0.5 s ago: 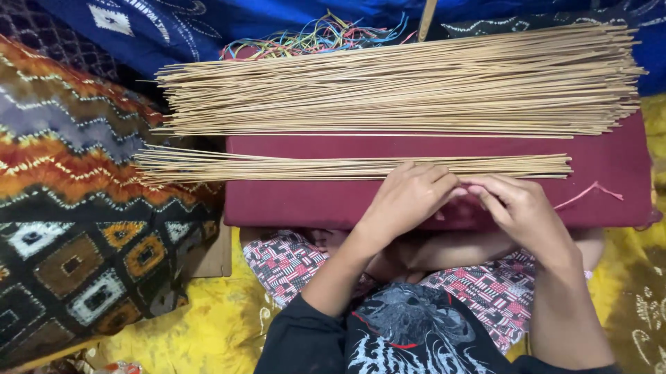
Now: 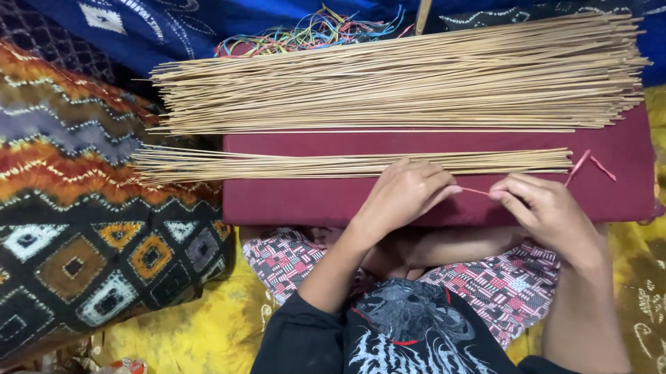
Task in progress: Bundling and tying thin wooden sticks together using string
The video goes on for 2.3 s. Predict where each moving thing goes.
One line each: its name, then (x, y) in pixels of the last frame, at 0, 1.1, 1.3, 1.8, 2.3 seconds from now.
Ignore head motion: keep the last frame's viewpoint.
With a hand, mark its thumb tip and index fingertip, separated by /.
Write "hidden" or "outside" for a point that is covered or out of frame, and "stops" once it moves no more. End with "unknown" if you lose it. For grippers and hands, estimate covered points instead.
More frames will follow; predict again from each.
pink string: (520, 195) (512, 175) (510, 173) (512, 173) (560, 172)
left hand: (461, 189)/(448, 185) (442, 162)/(441, 164) (440, 163)/(441, 164) (442, 161)/(441, 162) (462, 175)/(444, 163)
right hand: (497, 197)/(492, 197) (475, 148)/(487, 150) (474, 144)/(482, 143) (480, 143)/(489, 144) (509, 167)/(500, 165)

